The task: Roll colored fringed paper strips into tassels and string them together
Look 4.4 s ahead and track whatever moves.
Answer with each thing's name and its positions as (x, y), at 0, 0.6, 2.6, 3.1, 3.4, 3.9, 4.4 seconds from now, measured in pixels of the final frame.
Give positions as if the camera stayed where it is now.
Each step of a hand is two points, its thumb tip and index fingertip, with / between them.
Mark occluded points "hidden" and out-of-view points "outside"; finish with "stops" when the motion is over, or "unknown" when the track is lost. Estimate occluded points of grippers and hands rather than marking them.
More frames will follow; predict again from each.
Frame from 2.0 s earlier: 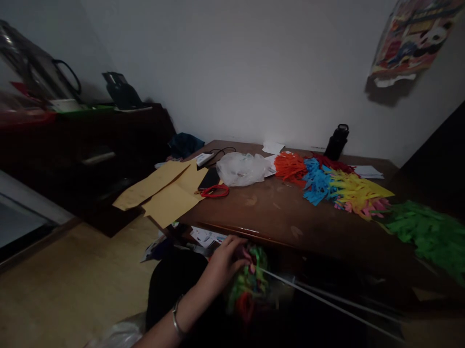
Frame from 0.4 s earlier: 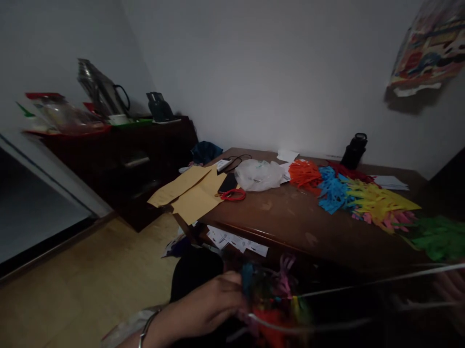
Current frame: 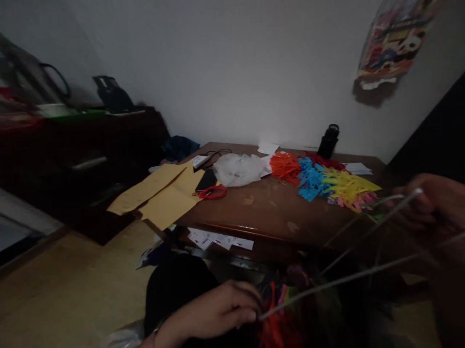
multicolored paper tassel bundle: (282, 311) (290, 292) (223, 282) (220, 292) (221, 290) (254, 287) (260, 285)
white string: (356, 271) (387, 239) (331, 276) (312, 285) (303, 276) (263, 278) hidden
left hand: (261, 316)/(267, 329) (293, 281)/(285, 286) (233, 262)/(237, 267) (234, 270)/(233, 279) (235, 266)/(236, 276) (254, 280)/(259, 288) (268, 285)/(279, 269)
right hand: (407, 181)/(421, 215) outside unknown

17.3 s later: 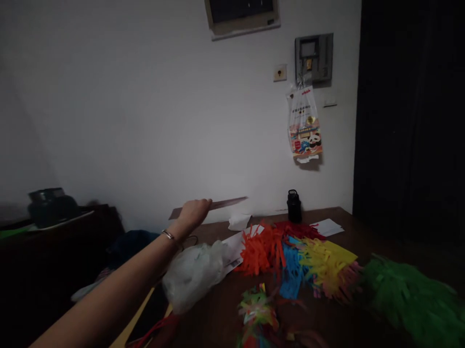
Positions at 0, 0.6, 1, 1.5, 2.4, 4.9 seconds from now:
white tassel bunting packaging box: (211, 206) (203, 306) hidden hidden hidden hidden
left hand: (212, 211)/(211, 206) outside/(125, 344) unknown

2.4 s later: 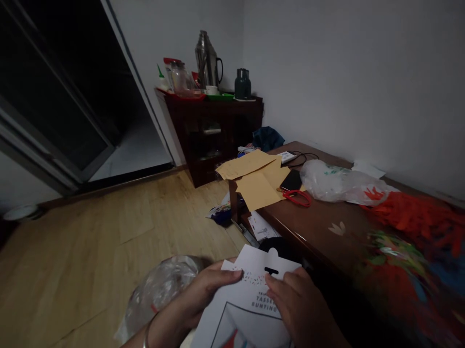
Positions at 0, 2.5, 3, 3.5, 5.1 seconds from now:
white tassel bunting packaging box: (246, 304) (125, 310) outside (261, 280) (307, 325)
left hand: (246, 276)/(253, 273) (107, 263)/(120, 263) (90, 301)/(94, 305) (250, 251)/(253, 240) outside/(335, 321)
right hand: (274, 289)/(264, 277) (259, 257)/(258, 269) (178, 298)/(185, 286) (292, 298)/(273, 280) unknown

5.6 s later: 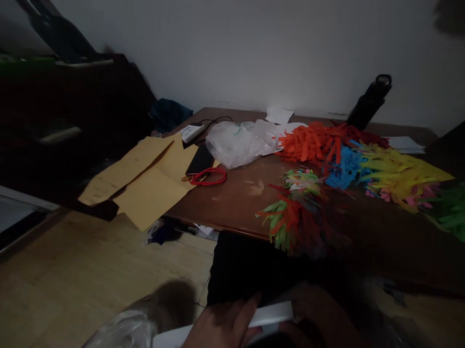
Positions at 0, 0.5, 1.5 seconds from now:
white tassel bunting packaging box: (229, 326) (242, 326) (234, 312)
left hand: (257, 332)/(264, 301) (240, 309)/(250, 298) (271, 312)/(279, 282)

